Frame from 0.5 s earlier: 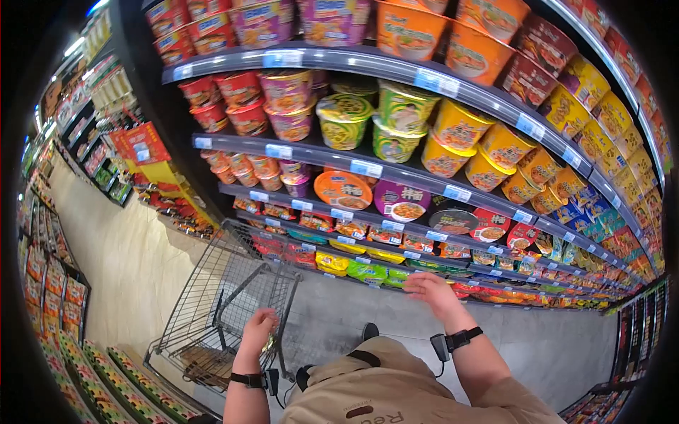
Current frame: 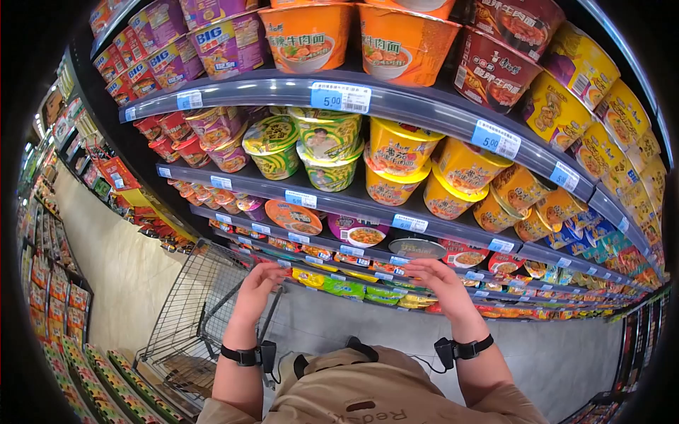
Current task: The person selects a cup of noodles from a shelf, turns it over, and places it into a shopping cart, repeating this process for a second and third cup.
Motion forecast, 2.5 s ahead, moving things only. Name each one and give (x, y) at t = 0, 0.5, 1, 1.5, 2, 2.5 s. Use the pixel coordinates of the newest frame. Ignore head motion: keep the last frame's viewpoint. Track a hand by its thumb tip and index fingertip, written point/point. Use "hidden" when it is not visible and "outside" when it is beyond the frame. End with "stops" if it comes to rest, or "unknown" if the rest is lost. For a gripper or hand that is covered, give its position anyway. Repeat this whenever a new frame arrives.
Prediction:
green and yellow noodle cup: (329, 132) (329, 132) (320, 141) (314, 139) (319, 214) (322, 289)
left hand: (273, 279)/(278, 267) (263, 203)/(268, 180) (281, 138)/(291, 116) (275, 157)/(280, 119) (277, 266)/(269, 211) (285, 340)/(272, 286)
right hand: (421, 273)/(412, 262) (380, 233)/(370, 187) (345, 187)/(342, 144) (346, 198)/(334, 160) (385, 284)/(369, 264) (380, 323)/(365, 277)

